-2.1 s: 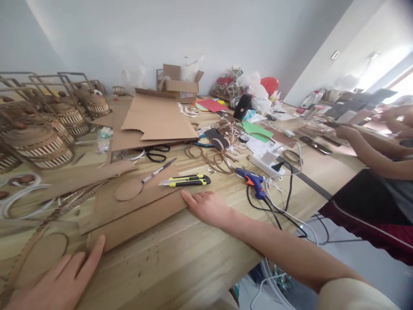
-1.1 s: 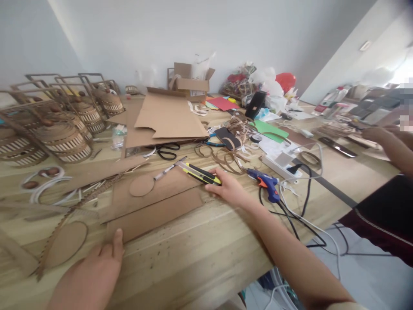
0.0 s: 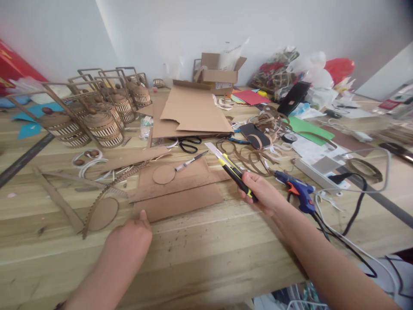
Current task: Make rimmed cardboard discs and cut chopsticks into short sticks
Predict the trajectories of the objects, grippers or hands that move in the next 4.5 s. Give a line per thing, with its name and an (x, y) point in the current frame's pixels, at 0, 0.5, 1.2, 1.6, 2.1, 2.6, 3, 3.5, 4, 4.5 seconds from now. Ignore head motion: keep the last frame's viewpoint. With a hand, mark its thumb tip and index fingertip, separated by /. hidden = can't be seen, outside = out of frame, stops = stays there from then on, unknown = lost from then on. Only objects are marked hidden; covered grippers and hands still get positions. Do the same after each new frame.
yellow and black utility knife: (234, 173) (260, 201) (247, 195) (248, 195) (249, 202) (246, 200) (245, 204) (242, 192) (239, 196) (232, 207)
rectangular cardboard sheet: (177, 190) (181, 189) (182, 188) (182, 188) (182, 188) (182, 188) (179, 184) (178, 181) (177, 182) (176, 184)
left hand: (131, 225)/(143, 214) (157, 207)/(147, 222) (191, 222)/(203, 199) (190, 220)/(202, 198) (189, 215)/(202, 200) (191, 212)/(203, 196) (192, 209)/(202, 194) (189, 198)/(197, 186) unknown
right hand: (242, 173)/(241, 185) (265, 214)/(259, 200) (254, 200)/(241, 188) (256, 200)/(244, 188) (256, 205)/(242, 194) (244, 205)/(233, 193) (246, 208)/(235, 195) (240, 196)/(232, 184) (239, 201)/(232, 188) (231, 210)/(224, 196)

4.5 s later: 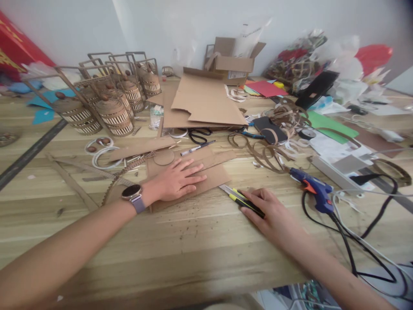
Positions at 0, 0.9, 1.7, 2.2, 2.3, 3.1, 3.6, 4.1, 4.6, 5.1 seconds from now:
yellow and black utility knife: (243, 201) (230, 204) (224, 208) (218, 209) (219, 213) (202, 221) (189, 220) (184, 226) (178, 223) (179, 217)
right hand: (242, 205)/(235, 191) (229, 210)/(223, 196) (223, 213)/(218, 197) (218, 216)/(214, 201) (218, 218)/(213, 202) (204, 225)/(197, 209) (194, 229)/(188, 212) (189, 234)/(181, 217) (185, 231)/(177, 217) (189, 223)/(175, 211)

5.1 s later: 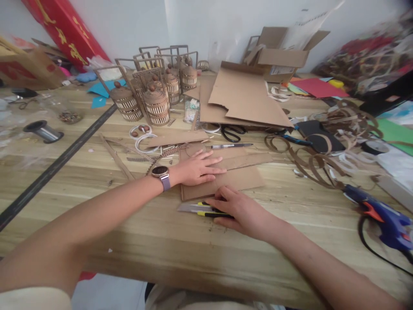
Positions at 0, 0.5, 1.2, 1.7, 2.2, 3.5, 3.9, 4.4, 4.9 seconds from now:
yellow and black utility knife: (208, 210) (223, 229) stops
thin cardboard strip: hidden hidden (208, 194) (222, 197) hidden (201, 152) (200, 153) (205, 155) (207, 158)
left hand: (214, 178)/(225, 172) (206, 173)/(208, 160) (185, 177)/(184, 165) (184, 174)/(183, 162) (183, 174)/(185, 163) (228, 184)/(221, 189) (228, 185)/(221, 188) (229, 187)/(221, 193) (231, 188)/(223, 196)
right hand: (217, 218)/(204, 203) (251, 191)/(246, 176) (268, 184)/(270, 166) (268, 195)/(262, 172) unknown

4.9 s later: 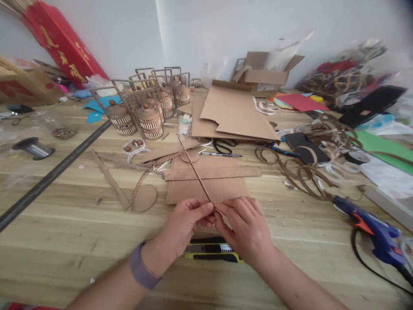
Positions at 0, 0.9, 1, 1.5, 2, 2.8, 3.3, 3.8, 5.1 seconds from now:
thin cardboard strip: (197, 174) (198, 179) (197, 179) (204, 182) (205, 184) (216, 186) (222, 191) (223, 176) (217, 182)
left hand: (220, 205)/(213, 214) (219, 206)/(215, 214) (219, 207)/(215, 214) (223, 211)/(219, 219) (226, 219)/(221, 224) (217, 226)/(220, 233) (219, 225)/(218, 233) (226, 215)/(235, 209) (228, 212)/(233, 212)
right hand: (218, 210)/(213, 208) (217, 211)/(213, 207) (218, 212)/(214, 207) (224, 217)/(215, 213) (228, 215)/(224, 218) (230, 224)/(224, 230) (232, 222)/(227, 228) (223, 219)/(219, 222) (222, 217)/(219, 223)

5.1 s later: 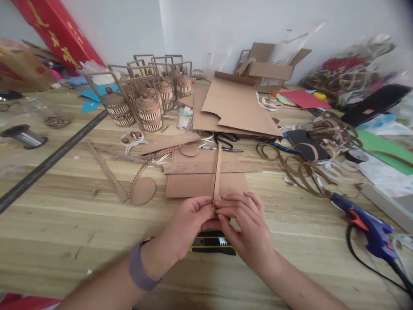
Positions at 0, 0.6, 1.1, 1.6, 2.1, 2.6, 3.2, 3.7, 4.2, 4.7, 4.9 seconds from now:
thin cardboard strip: (218, 176) (223, 171) (226, 172) (221, 171) (217, 174) (221, 173) (224, 174) (221, 173) (225, 174) (215, 177) (216, 176)

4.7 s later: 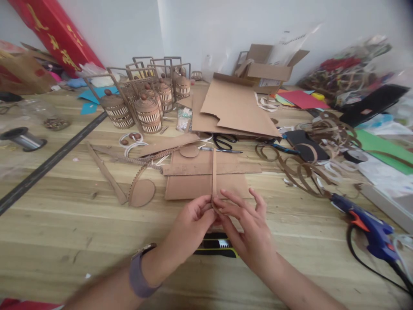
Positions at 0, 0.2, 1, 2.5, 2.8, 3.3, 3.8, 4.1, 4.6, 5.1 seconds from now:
thin cardboard strip: (214, 178) (215, 177) (227, 176) (228, 181) (227, 179) (215, 188) (216, 189) (215, 190) (212, 186) (221, 181)
left hand: (224, 207)/(229, 204) (223, 209)/(228, 208) (226, 205)/(223, 215) (227, 213)/(225, 224) (223, 211)/(224, 221) (223, 219)/(224, 231) (227, 221)/(228, 235) (227, 220)/(229, 230) (224, 215)/(227, 227) (232, 216)/(235, 220)
right hand: (226, 212)/(219, 215) (226, 214)/(218, 216) (231, 207)/(229, 209) (234, 205)/(231, 210) (226, 210)/(227, 201) (230, 212)/(228, 216) (233, 212)/(229, 218) (234, 210)/(229, 215) (228, 211)/(223, 211) (230, 214)/(222, 216)

